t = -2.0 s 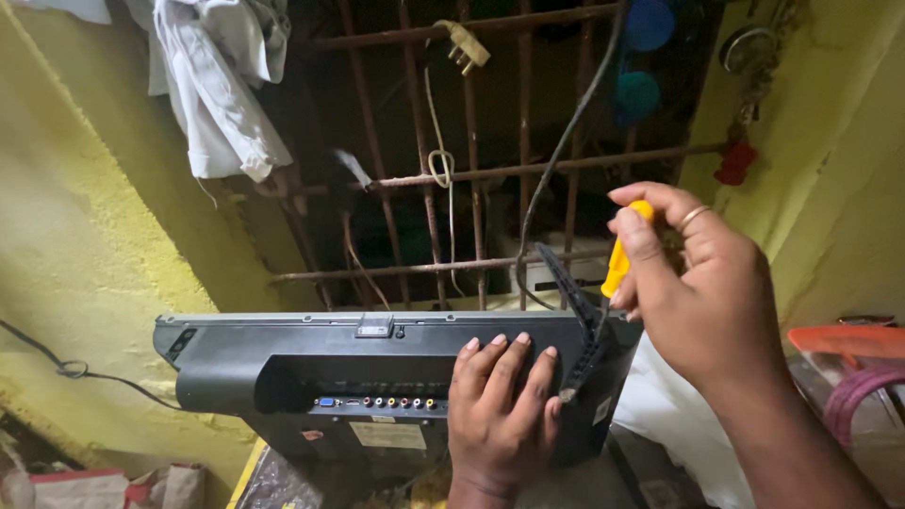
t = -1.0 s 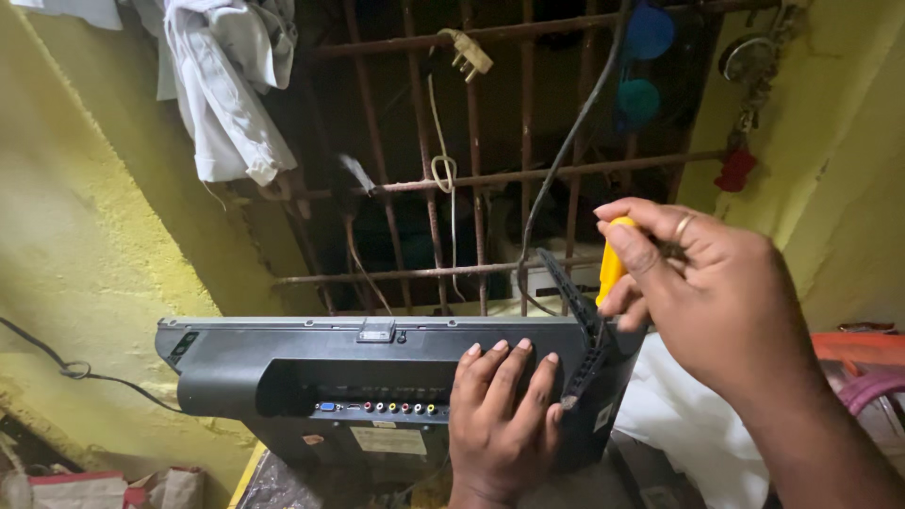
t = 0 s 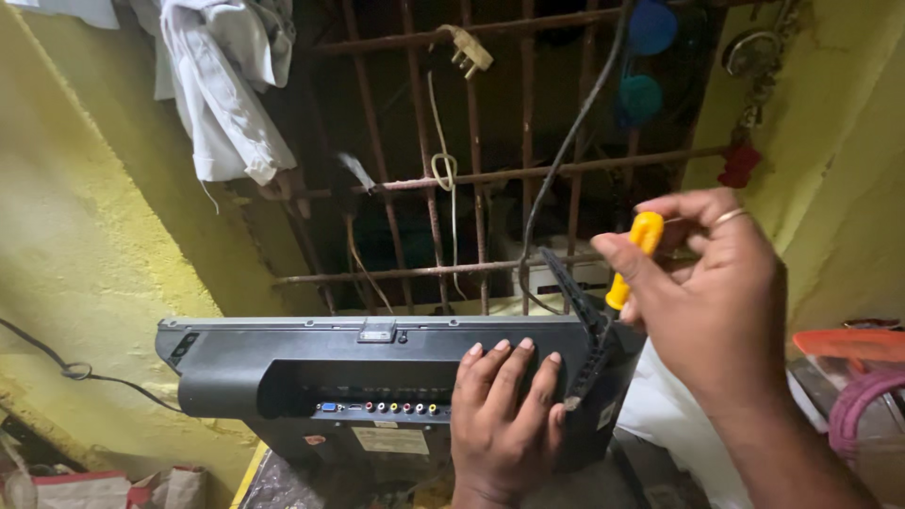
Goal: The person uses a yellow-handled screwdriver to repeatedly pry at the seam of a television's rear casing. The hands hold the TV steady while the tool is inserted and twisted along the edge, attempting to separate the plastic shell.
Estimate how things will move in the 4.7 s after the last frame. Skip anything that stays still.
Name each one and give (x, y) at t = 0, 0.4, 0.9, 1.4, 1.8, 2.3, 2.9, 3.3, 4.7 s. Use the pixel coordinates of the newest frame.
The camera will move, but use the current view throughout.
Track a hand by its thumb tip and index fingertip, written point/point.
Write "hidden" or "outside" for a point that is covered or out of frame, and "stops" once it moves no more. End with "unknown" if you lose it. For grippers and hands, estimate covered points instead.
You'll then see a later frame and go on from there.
yellow-handled screwdriver: (625, 283) (616, 279) (619, 282) (609, 284) (608, 283) (620, 283) (618, 278) (617, 276) (605, 283)
right hand: (607, 236)/(640, 209) (628, 230)/(618, 202) (610, 239)/(627, 209) (597, 240)/(619, 219) (607, 232)/(600, 222) (600, 247)/(628, 200) (604, 234)/(622, 204) (626, 226)/(616, 205) (608, 235)/(600, 215)

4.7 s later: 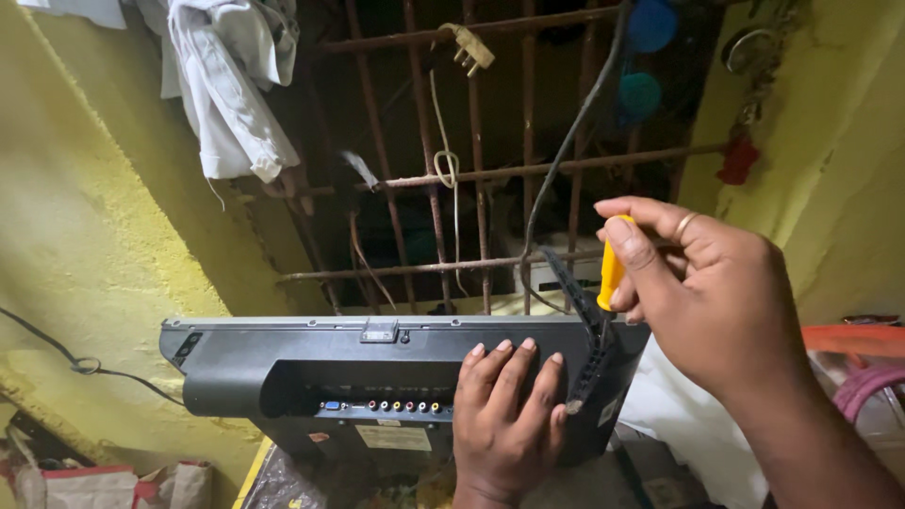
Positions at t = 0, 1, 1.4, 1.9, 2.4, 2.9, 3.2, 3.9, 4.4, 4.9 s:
right hand: (615, 233)/(605, 213) (617, 224)/(613, 202) (611, 232)/(621, 211) (606, 225)/(639, 200) (619, 225)/(610, 209) (596, 234)/(608, 216) (595, 230)/(598, 215) (625, 224)/(602, 212) (606, 229)/(627, 204) (605, 232)/(630, 210)

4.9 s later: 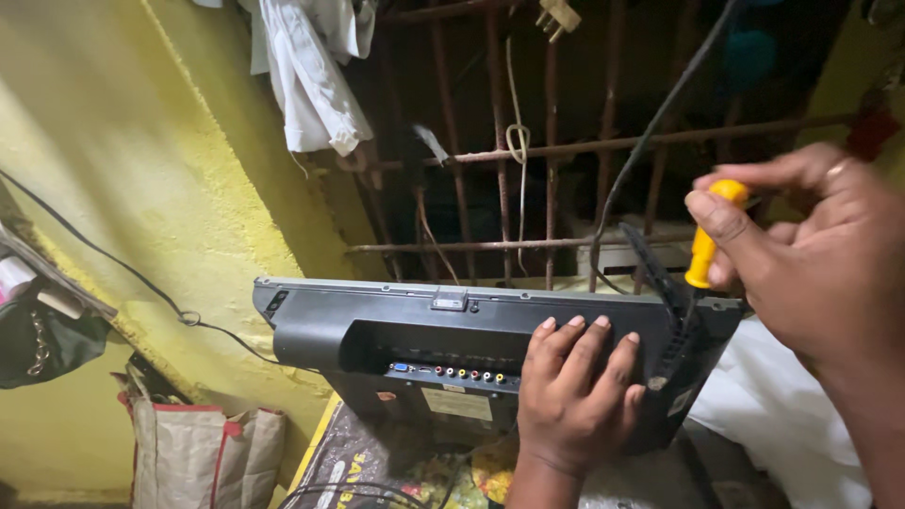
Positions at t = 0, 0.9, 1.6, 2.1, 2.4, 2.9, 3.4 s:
right hand: (703, 201)/(735, 177) (701, 197)/(740, 179) (694, 197)/(735, 192) (741, 191)/(715, 186) (709, 195)/(746, 193) (729, 198)/(698, 192) (711, 220)/(731, 193)

